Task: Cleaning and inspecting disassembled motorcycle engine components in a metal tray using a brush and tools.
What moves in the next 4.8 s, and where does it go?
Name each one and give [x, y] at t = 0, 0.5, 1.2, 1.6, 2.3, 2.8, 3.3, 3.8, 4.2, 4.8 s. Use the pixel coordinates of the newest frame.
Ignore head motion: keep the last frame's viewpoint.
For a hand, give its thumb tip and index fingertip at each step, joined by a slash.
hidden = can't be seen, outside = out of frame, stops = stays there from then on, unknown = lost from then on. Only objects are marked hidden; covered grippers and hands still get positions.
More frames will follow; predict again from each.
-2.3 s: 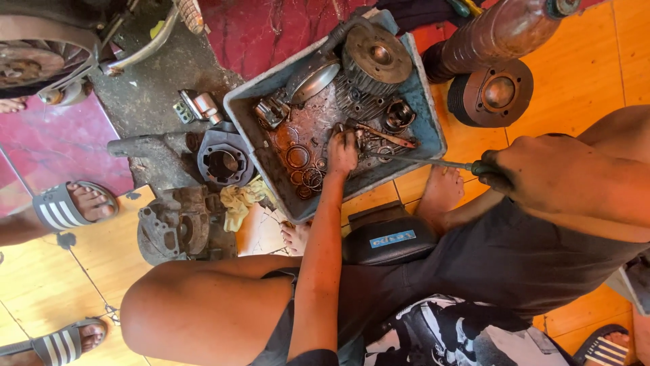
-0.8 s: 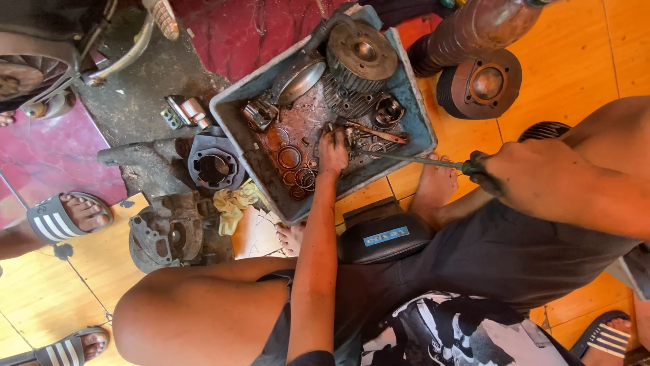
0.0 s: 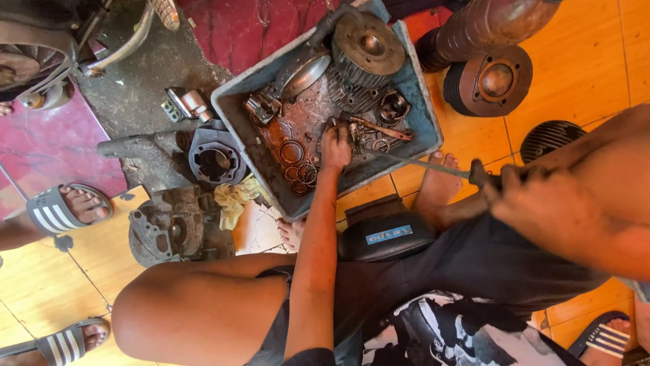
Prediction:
long green-handled screwdriver: [453, 172] [453, 163] [455, 165] [458, 161] [458, 167] [453, 154] [459, 147] [475, 142] [496, 103] [428, 79]
left hand: [345, 133]/[344, 140] [342, 136]/[341, 135] [334, 127]/[339, 132] [337, 128]/[343, 137] [333, 125]/[336, 130] [331, 125]/[337, 133] [331, 122]/[336, 129] [331, 131]/[334, 126] [354, 151]/[326, 127] [332, 144]/[334, 147]
right hand: [510, 196]/[482, 167] [500, 192]/[507, 191] [491, 186]/[515, 189] [502, 177]/[506, 178] [501, 187]/[511, 187] [492, 165]/[486, 158] [491, 159]/[481, 166] [530, 164]/[515, 137] [503, 108]/[524, 76] [385, 76]/[401, 65]

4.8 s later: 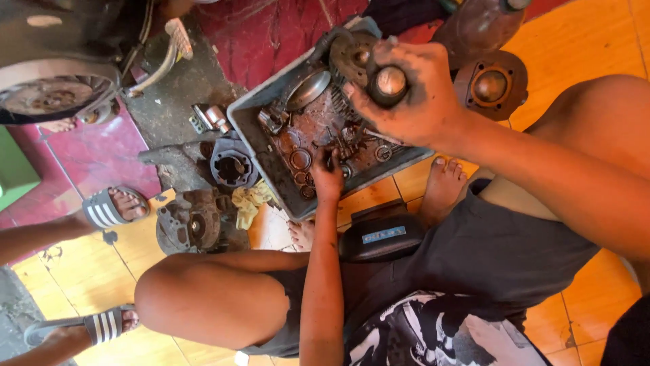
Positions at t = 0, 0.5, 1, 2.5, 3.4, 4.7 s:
long green-handled screwdriver: [384, 89] [392, 63] [394, 67] [389, 78] [382, 89] [359, 122]
right hand: [346, 88]/[360, 79] [360, 69]/[380, 59] [369, 78]/[386, 44] [359, 90]/[370, 71] [365, 80]/[375, 68] [354, 134]/[344, 98]

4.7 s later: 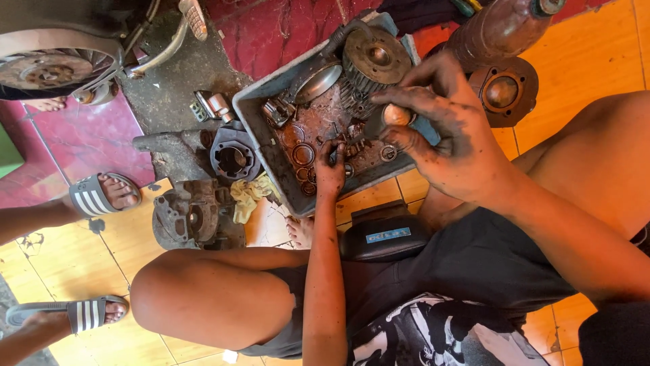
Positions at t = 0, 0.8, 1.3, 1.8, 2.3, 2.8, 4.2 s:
long green-handled screwdriver: [392, 118] [390, 137] [393, 122] [432, 112] [432, 119] [420, 140] [389, 143]
right hand: [385, 130]/[378, 92] [357, 146]/[368, 129] [363, 133]/[380, 111] [425, 78]/[437, 97] [429, 95]/[432, 106] [407, 120]/[424, 134] [432, 163]/[390, 115]

